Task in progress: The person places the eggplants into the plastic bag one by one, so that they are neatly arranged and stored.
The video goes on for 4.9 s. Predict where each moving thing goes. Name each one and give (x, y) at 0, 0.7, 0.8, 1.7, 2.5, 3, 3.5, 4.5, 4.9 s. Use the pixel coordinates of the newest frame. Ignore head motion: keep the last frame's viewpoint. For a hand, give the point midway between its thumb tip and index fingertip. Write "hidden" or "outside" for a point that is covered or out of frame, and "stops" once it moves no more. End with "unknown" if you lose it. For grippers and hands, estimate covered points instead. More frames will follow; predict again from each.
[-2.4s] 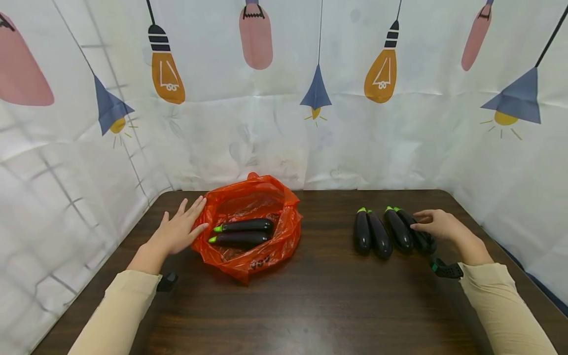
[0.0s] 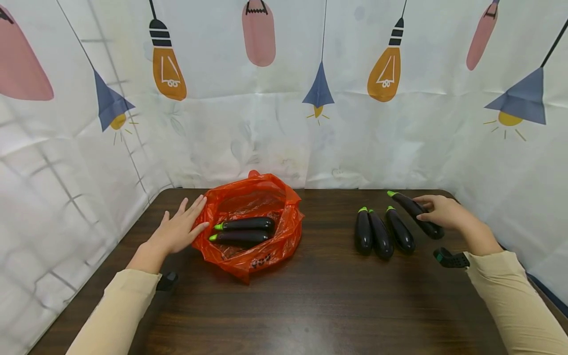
dark purple eggplant: (419, 215) (401, 211) (397, 209) (356, 204) (315, 198) (288, 194) (261, 194) (251, 204) (250, 206)
right hand: (412, 210) (392, 206) (388, 205) (346, 199) (303, 196) (277, 193) (252, 194) (240, 204) (240, 205)

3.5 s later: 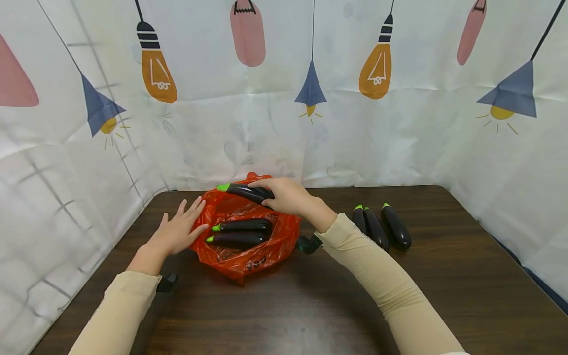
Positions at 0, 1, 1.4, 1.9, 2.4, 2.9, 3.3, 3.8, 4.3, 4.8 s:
dark purple eggplant: (253, 195) (244, 205) (243, 207) (246, 208) (245, 212) (243, 217) (242, 219) stops
right hand: (245, 196) (234, 205) (234, 207) (237, 207) (237, 210) (237, 212) (234, 219) (231, 222) (233, 217) (235, 213)

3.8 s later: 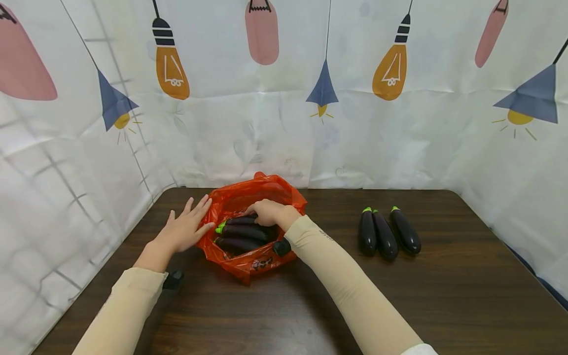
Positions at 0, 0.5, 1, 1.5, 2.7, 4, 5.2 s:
right hand: (239, 221) (241, 216) (244, 211) (257, 206) (333, 205) (392, 204) (404, 220)

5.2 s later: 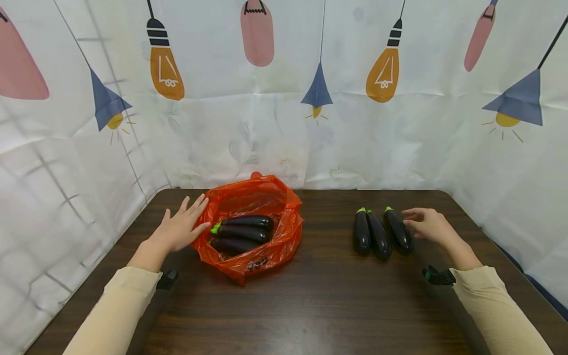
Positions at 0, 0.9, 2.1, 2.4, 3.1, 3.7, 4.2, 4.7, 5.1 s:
dark purple eggplant: (399, 231) (398, 230) (398, 228) (400, 225) (395, 211) (371, 207) (349, 200) (331, 195) (317, 192)
right hand: (398, 220) (392, 223) (392, 222) (393, 218) (385, 204) (361, 201) (339, 195) (321, 191) (308, 189)

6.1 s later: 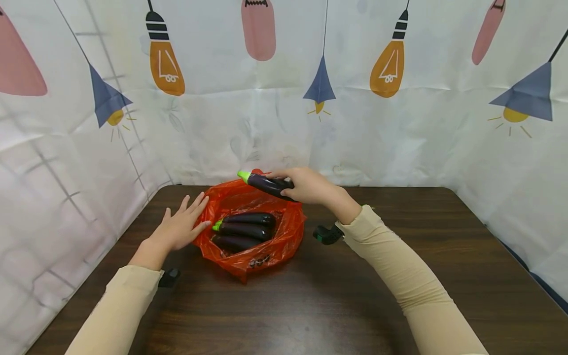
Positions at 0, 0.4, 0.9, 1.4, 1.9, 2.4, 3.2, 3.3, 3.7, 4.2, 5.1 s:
dark purple eggplant: (272, 186) (255, 191) (253, 195) (253, 198) (252, 202) (254, 205) (254, 209) stops
right hand: (264, 186) (248, 190) (244, 195) (243, 196) (243, 200) (245, 203) (245, 207) (244, 207) (242, 209) (242, 210) (244, 196)

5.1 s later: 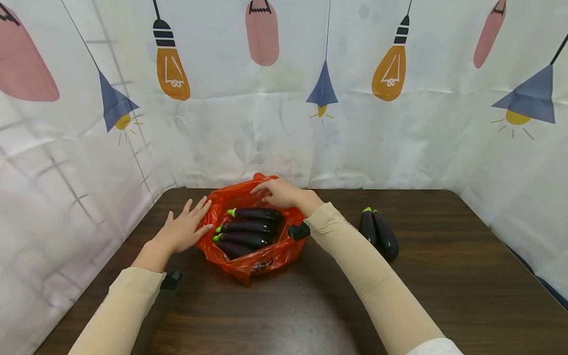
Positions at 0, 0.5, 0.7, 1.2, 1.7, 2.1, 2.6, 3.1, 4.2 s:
right hand: (248, 198) (255, 193) (262, 193) (284, 192) (308, 195) (331, 194) (354, 203) (377, 210) (381, 226)

